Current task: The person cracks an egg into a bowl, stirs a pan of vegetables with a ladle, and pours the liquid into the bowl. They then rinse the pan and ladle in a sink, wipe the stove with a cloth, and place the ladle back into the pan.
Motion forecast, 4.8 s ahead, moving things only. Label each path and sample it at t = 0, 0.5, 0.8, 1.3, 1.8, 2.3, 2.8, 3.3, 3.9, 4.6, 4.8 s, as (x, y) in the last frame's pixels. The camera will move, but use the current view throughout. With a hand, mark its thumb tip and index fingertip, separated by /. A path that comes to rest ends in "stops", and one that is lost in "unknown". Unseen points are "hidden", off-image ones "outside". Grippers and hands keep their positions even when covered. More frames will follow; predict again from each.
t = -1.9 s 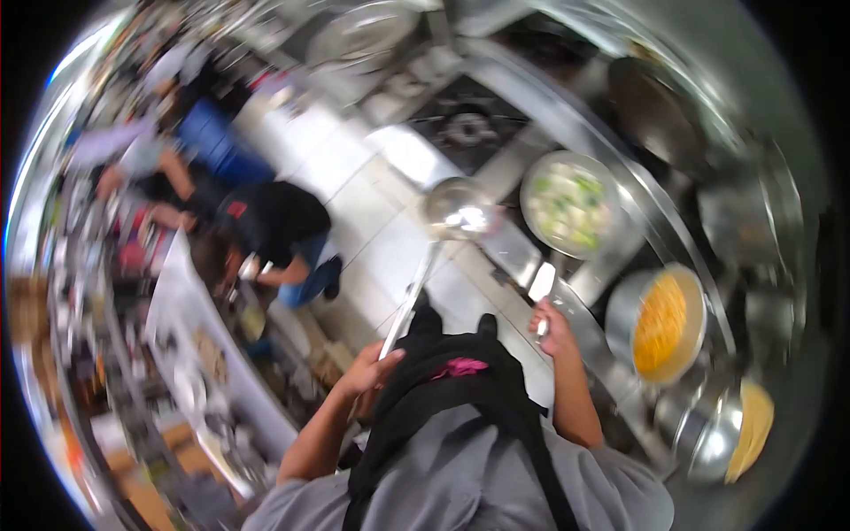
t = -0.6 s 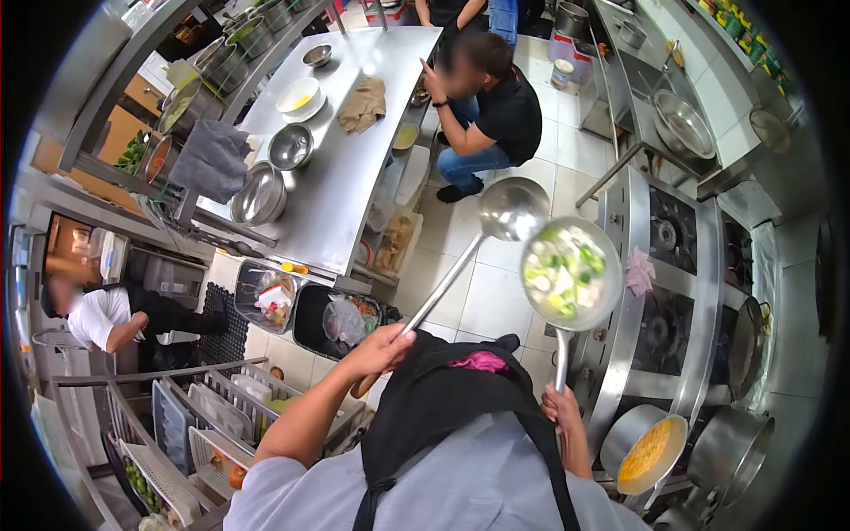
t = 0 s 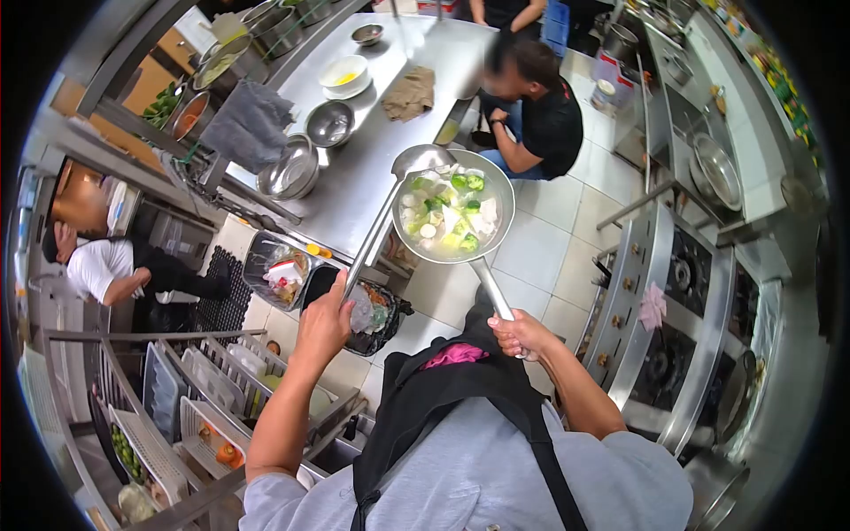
metal frying pan: (456, 212) (417, 131) (399, 99) (382, 71) (388, 58) (392, 53) (396, 60) (393, 60) stops
steel ladle with wooden handle: (376, 228) (353, 169) (348, 158) (344, 121) (361, 86) (345, 55) (332, 57) (334, 79) (340, 82) (362, 96) (370, 91)
left hand: (352, 304)/(346, 272) (343, 242)/(331, 211) (353, 213)/(340, 198) (341, 152)/(340, 147) (349, 103)/(349, 107) (328, 70)/(339, 66) (325, 64)/(331, 65) (345, 90)/(343, 94) (330, 118)/(325, 97) (350, 106)/(354, 114) (360, 97)/(366, 105)
right hand: (492, 321)/(506, 325) (474, 213)/(493, 213) (453, 166)/(472, 165) (422, 127)/(442, 128) (431, 104)/(450, 105) (437, 95)/(453, 95) (448, 99)/(463, 98) unknown

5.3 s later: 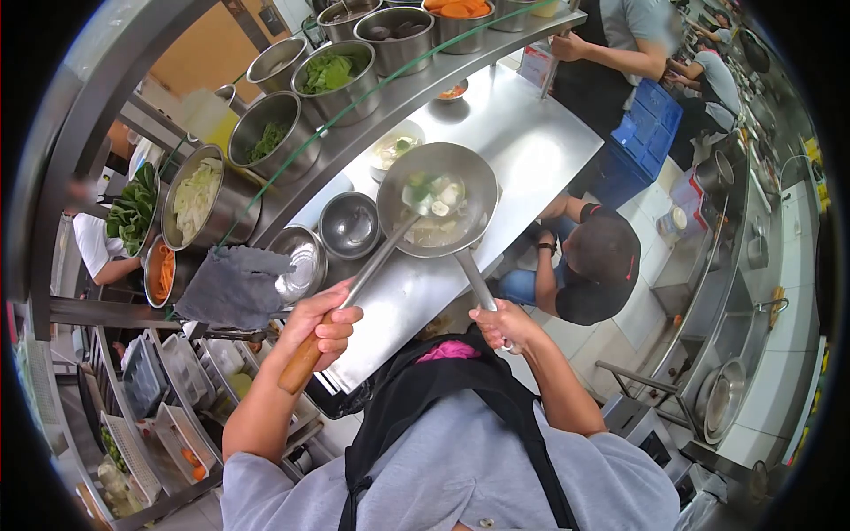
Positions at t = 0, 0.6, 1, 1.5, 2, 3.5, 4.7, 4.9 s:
steel ladle with wooden handle: (372, 267) (355, 191) (359, 194) (388, 247) (366, 242) (379, 298) (363, 246) (350, 219)
left hand: (343, 290)/(363, 280) (338, 203)/(336, 211) (358, 224)/(353, 204) (348, 305)/(356, 269) (318, 309)/(331, 276) (354, 340)/(363, 315) (336, 271)/(351, 256) (324, 247)/(334, 243)
right hand: (474, 313)/(491, 317) (477, 324)/(495, 329) (480, 325)/(498, 330) (480, 324)/(495, 326) (480, 329)/(495, 331) (478, 315)/(496, 320) stops

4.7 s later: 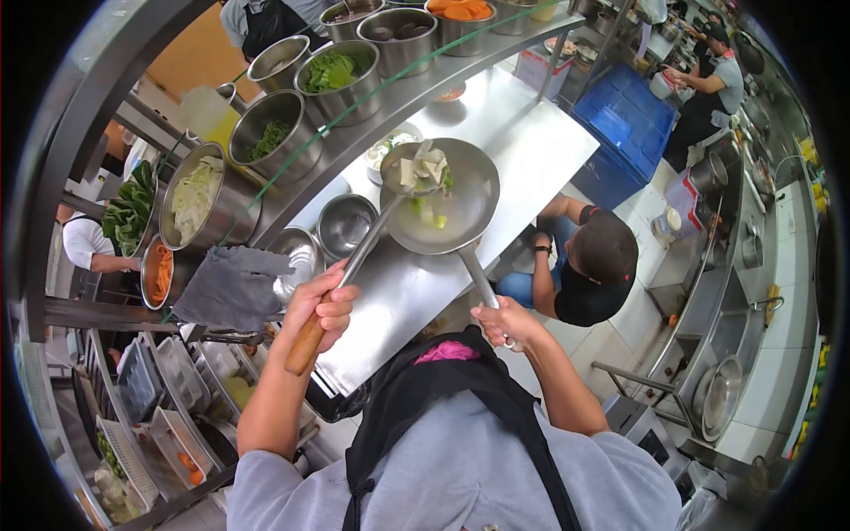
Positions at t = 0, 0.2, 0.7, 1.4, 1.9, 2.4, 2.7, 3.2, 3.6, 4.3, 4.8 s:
steel ladle with wooden handle: (365, 247) (352, 220) (354, 191) (365, 227) (363, 257) (355, 261) (363, 276) (365, 268) (389, 295) (392, 264) (372, 249)
left hand: (338, 272)/(353, 257) (325, 248)/(335, 243) (348, 205)/(348, 205) (333, 292)/(333, 251) (325, 326)/(331, 283) (340, 330)/(335, 287) (357, 341)/(347, 302) (356, 342)/(346, 300) (374, 353)/(374, 323) (377, 318)/(378, 290) (351, 292)/(361, 272)

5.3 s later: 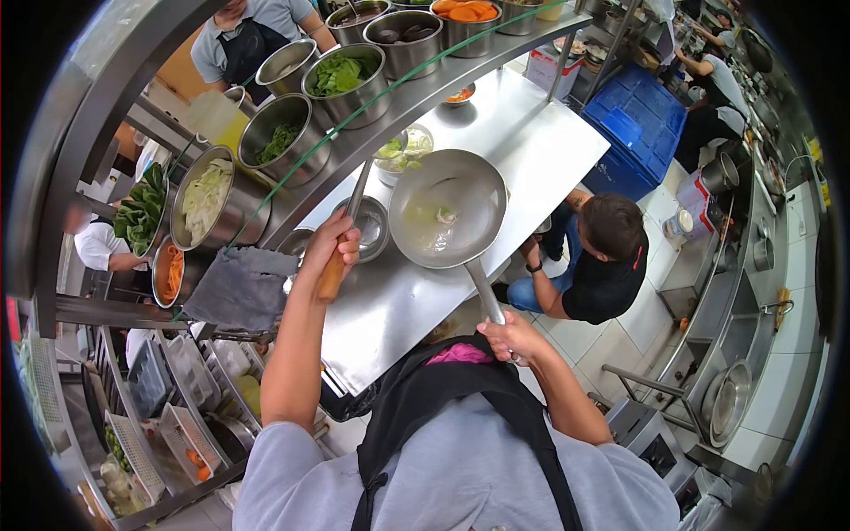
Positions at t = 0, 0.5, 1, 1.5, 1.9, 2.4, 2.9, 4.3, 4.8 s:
metal frying pan: (450, 216) (454, 213) (442, 221) (435, 263) (452, 316) (505, 419) (548, 470) (549, 469) (548, 456)
steel ladle with wooden handle: (357, 199) (362, 202) (371, 241) (364, 312) (357, 351) (410, 434) (464, 494) (493, 508) (485, 476)
left hand: (350, 218)/(355, 209) (361, 247)/(352, 215) (346, 311)/(347, 274) (327, 380)/(331, 347) (311, 409)/(318, 378) (355, 481)/(368, 460) (411, 528)/(425, 504) outside/(460, 511) (443, 497)/(460, 481)
right hand: (481, 328)/(497, 331) (484, 325)/(498, 328) (478, 336)/(496, 338) (464, 384)/(478, 386) (468, 437)/(482, 437) (490, 504)/(500, 506) outside (504, 529)/(510, 530) (499, 521)/(507, 522)

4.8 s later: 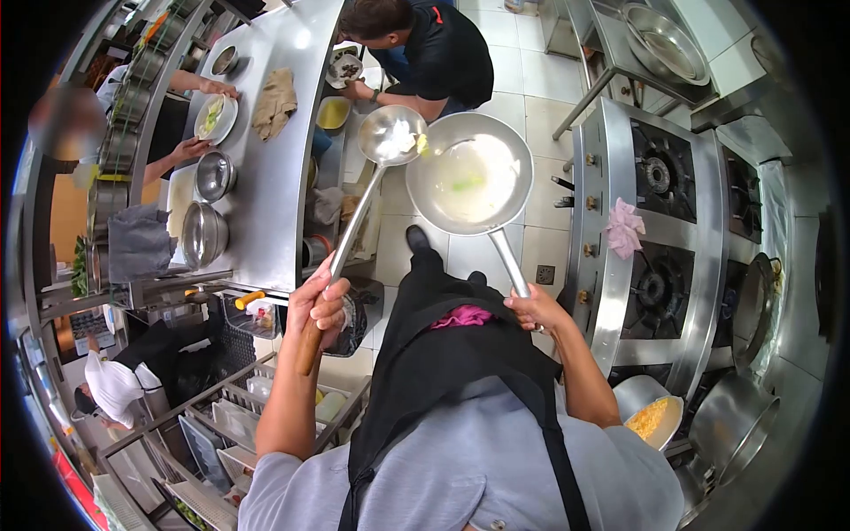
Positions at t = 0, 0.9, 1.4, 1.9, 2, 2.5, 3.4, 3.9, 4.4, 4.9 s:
metal frying pan: (471, 182) (503, 167) (503, 165) (503, 158) (504, 157) (500, 158) (568, 5) outside outside outside
steel ladle with wooden handle: (357, 219) (332, 162) (332, 139) (327, 133) (327, 134) (336, 144) (466, 90) outside outside outside
left hand: (327, 273)/(344, 248) (326, 177)/(328, 184) (330, 157)/(330, 157) (335, 142)/(328, 140) (339, 145)/(327, 139) (354, 169)/(338, 158) (422, 131)/(434, 111) outside outside outside

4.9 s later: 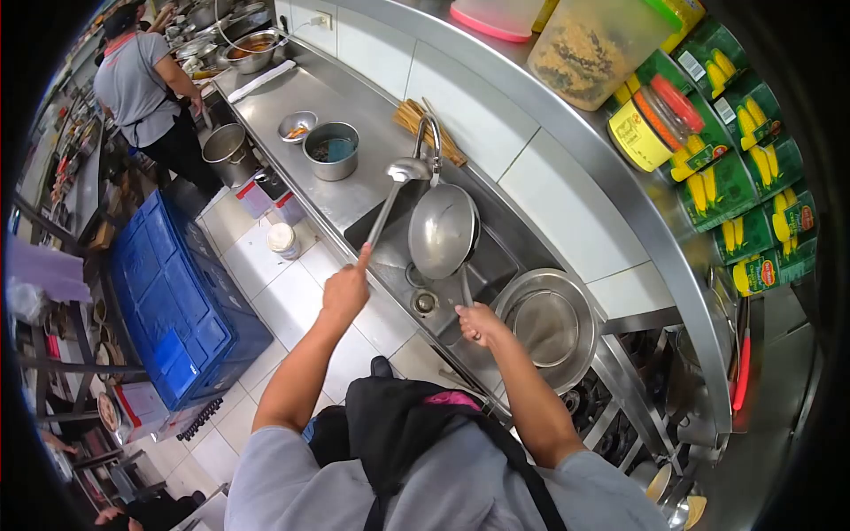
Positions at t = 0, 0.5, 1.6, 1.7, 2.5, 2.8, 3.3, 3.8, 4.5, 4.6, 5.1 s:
metal frying pan: (444, 236) (413, 220) (488, 220) (492, 219) (583, 351) (606, 410) (601, 480) (580, 506) (599, 488) (600, 483) (606, 457)
steel ladle with wooden handle: (381, 222) (371, 232) (392, 197) (396, 200) (462, 367) (559, 487) (575, 524) outside (580, 524) (579, 520) (577, 480)
left hand: (363, 278)/(368, 246) (365, 274)/(359, 248) (347, 239)/(370, 216) (353, 241)/(376, 219) (452, 430)/(446, 406) (533, 525)/(529, 504) outside/(562, 526) outside outside outside outside
right hand: (458, 306)/(465, 313) (426, 309)/(435, 315) (482, 331)/(491, 333) (487, 334)/(496, 336) (572, 445)/(575, 446) (592, 478)/(595, 476) (582, 525)/(585, 523) outside (584, 523)/(588, 522) (585, 517)/(589, 515) (583, 496)/(588, 499)

